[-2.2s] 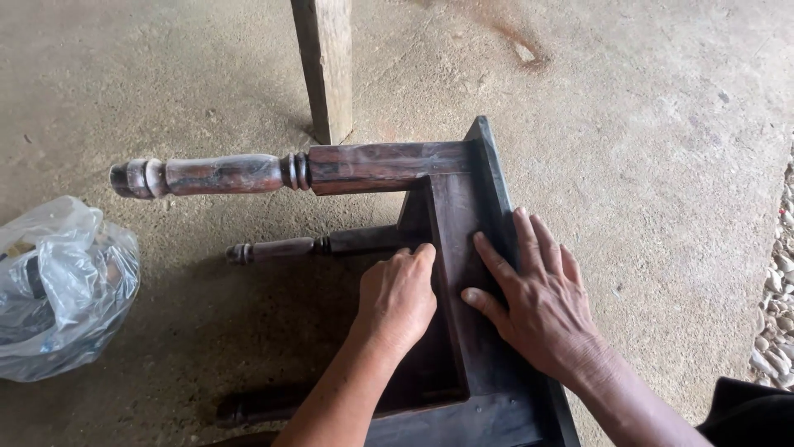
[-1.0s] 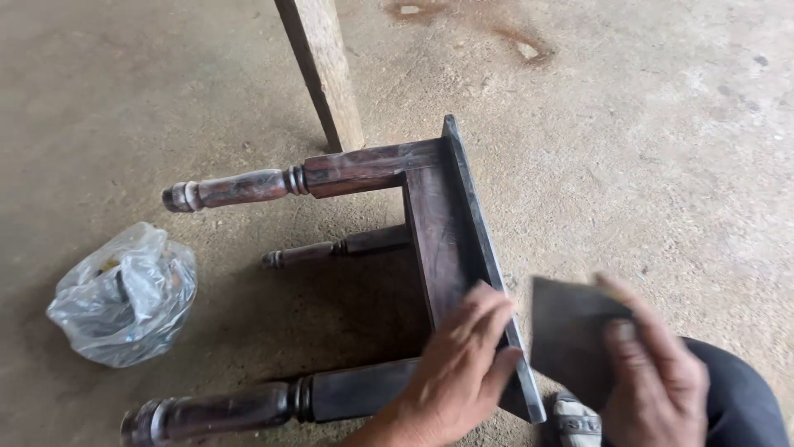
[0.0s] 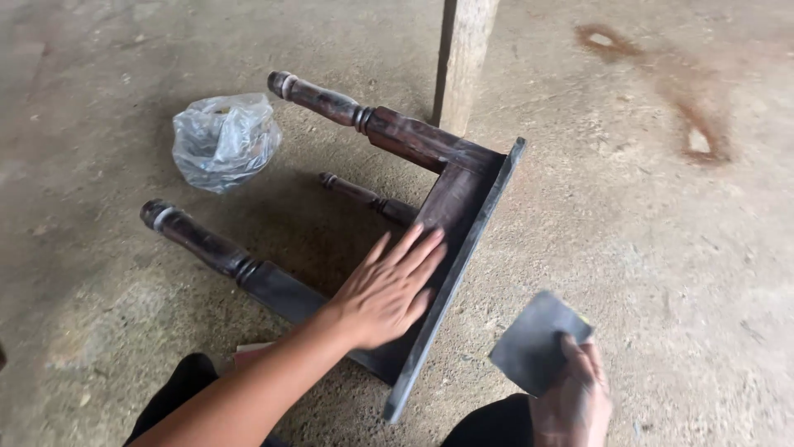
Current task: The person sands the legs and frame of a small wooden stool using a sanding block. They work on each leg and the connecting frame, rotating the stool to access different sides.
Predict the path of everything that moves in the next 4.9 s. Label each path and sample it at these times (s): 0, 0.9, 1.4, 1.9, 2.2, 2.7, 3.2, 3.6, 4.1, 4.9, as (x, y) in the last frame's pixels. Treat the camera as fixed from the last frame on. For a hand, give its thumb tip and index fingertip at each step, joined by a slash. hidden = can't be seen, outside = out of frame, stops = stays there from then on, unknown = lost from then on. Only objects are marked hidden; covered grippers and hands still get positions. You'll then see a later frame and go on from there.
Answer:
dark wooden stool: (378, 242) (361, 229) (365, 240) stops
grey sanding pad: (540, 344) (424, 238) (403, 236) (434, 229) (387, 279) (404, 252) (407, 244) (393, 263) (407, 240) (400, 230)
left hand: (428, 294)/(437, 245) (337, 157)/(336, 103) (337, 147)/(339, 88) stops
right hand: (564, 341)/(562, 322) (405, 223)/(418, 204) (390, 241)/(414, 220) (423, 246)/(443, 221) (380, 279)/(401, 262) (398, 253)/(420, 234) (397, 255)/(418, 236) (387, 263)/(408, 242) (399, 256)/(417, 232) (388, 234)/(412, 216)

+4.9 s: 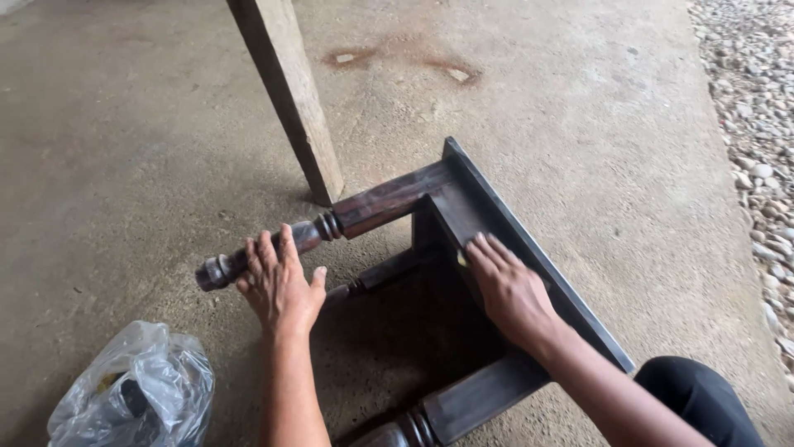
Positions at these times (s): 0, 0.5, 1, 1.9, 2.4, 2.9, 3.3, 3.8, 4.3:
grey sanding pad: (471, 258) (443, 191) (470, 205) (531, 236) (529, 221) (529, 223) (543, 237) (525, 218) (495, 177)
right hand: (468, 270)/(467, 241) (454, 212)/(447, 183) (439, 180)/(432, 155) (499, 254)/(488, 219) (491, 241)/(484, 217) (489, 244)/(481, 215) (504, 258)/(492, 226) (490, 239)/(477, 215) (470, 196)/(448, 165)

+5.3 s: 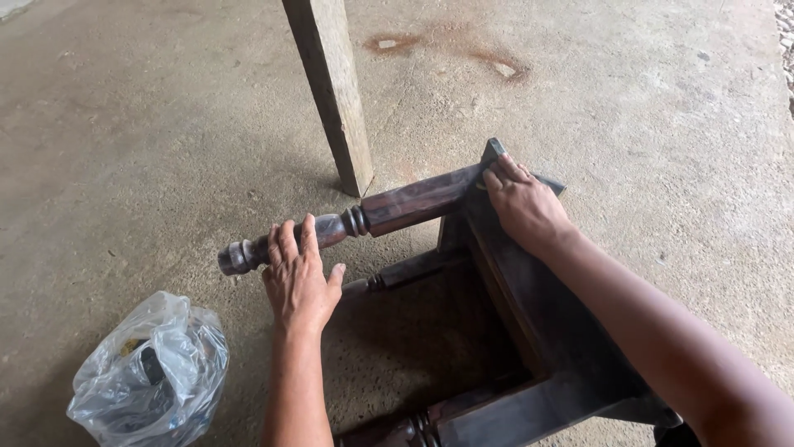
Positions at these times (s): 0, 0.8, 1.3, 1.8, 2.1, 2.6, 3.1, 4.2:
dark wooden stool: (447, 310) (450, 314) (449, 315) (449, 312) (450, 312) (453, 311) (457, 313) (456, 323)
grey sanding pad: (536, 184) (555, 215) (566, 232) (555, 209) (546, 201) (523, 163) outside (623, 326)
left hand: (342, 268)/(305, 217) (342, 268)/(305, 217) (342, 267)/(305, 217) (342, 268)/(304, 217) (343, 266)/(304, 216) (343, 268)/(306, 215) (348, 269)/(311, 219) outside
right hand: (500, 184)/(486, 163) (517, 233)/(507, 202) (523, 241)/(514, 212) (522, 225)/(506, 198) (531, 218)/(502, 181) (486, 175)/(477, 158) outside/(633, 400) (593, 342)/(560, 306)

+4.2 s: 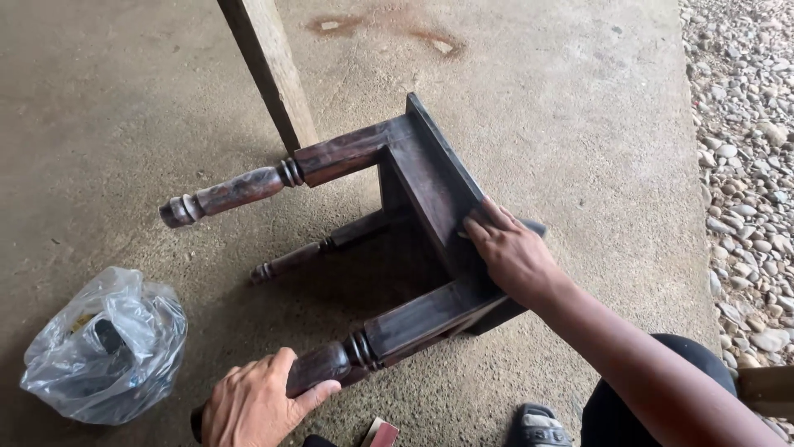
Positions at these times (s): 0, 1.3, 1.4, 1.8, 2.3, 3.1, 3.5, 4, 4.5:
dark wooden stool: (385, 242) (393, 231) (392, 232) (388, 235) (385, 235) (388, 243) (397, 241) (402, 240) (398, 247)
grey sanding pad: (519, 228) (534, 291) (541, 273) (497, 198) (474, 164) (486, 288) (355, 357) (392, 354) (299, 372)
left hand: (330, 383)/(287, 370) (336, 383)/(287, 374) (336, 380)/(286, 370) (334, 379)/(287, 369) (332, 384)/(286, 354) (329, 370)/(283, 369) (235, 371)/(238, 368) (227, 379)/(228, 368) (208, 390)/(209, 368)
right hand: (497, 245)/(470, 220) (565, 321)/(530, 292) (539, 292)/(499, 253) (460, 221)/(454, 197) (439, 184)/(433, 160) (503, 322)/(475, 291) (391, 360)/(343, 355) (434, 348)/(382, 348) (299, 412)/(241, 418)

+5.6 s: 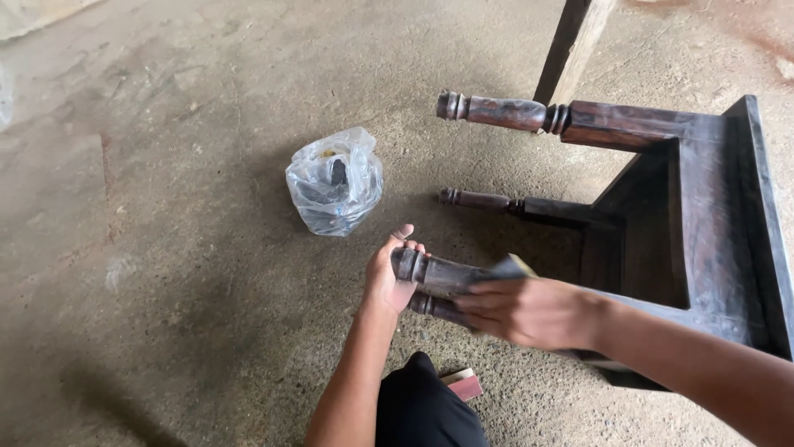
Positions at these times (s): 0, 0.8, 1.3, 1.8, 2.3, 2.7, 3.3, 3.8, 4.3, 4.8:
dark wooden stool: (627, 230) (623, 229) (621, 226) (613, 228) (613, 231) (607, 229) (611, 228) (611, 222) stops
grey sanding pad: (502, 279) (527, 307) (428, 264) (442, 271) (468, 265) (424, 261) (445, 266) (439, 260) (407, 255) (433, 256)
left hand: (400, 231)/(408, 230) (400, 242)/(407, 231) (382, 243)/(406, 232) (378, 245)/(400, 234) (358, 245)/(403, 222) (337, 256)/(399, 238) (323, 261)/(397, 240) (319, 260)/(392, 238) (323, 258)/(398, 241) (318, 258)/(389, 240)
right hand: (506, 321)/(471, 315) (539, 335)/(497, 307) (389, 281)/(377, 254) (420, 287)/(393, 260) (462, 296)/(419, 281) (438, 300)/(408, 297) (455, 308)/(418, 302) (437, 302)/(407, 291) (416, 285)/(379, 277) (428, 299)/(395, 288)

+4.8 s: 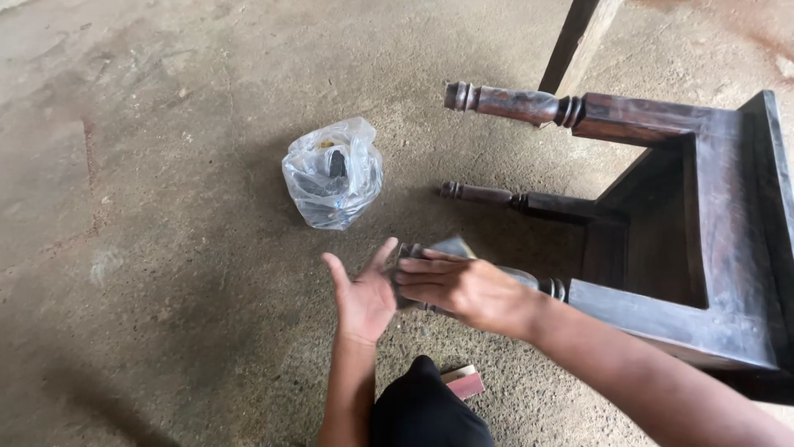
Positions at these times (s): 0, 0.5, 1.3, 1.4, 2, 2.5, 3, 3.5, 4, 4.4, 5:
dark wooden stool: (635, 223) (661, 236) (677, 230) (679, 231) (584, 212) (519, 184) (559, 210) (599, 239) (617, 242) (622, 242) (605, 241)
grey sanding pad: (444, 257) (482, 270) (481, 267) (526, 285) (413, 259) (390, 261) (426, 291) (425, 244) (467, 264) (451, 269) (511, 291)
left hand: (322, 259)/(395, 240) (370, 264)/(387, 234) (408, 211)/(389, 211) (373, 197)/(365, 192) (423, 248)/(448, 251) (427, 238)/(452, 241) (421, 240)/(449, 240) (409, 233)/(427, 226) (424, 299)/(451, 227) (423, 291)/(419, 271) (424, 291)/(419, 267)
right hand: (439, 302)/(405, 290) (461, 303)/(433, 271) (465, 292)/(441, 265) (487, 298)/(465, 272) (403, 270)/(394, 241) (386, 284)/(382, 251) (421, 307)/(424, 277) (417, 262)/(428, 230) (465, 289)/(466, 260) (476, 298)/(478, 273) (507, 320)/(511, 285)

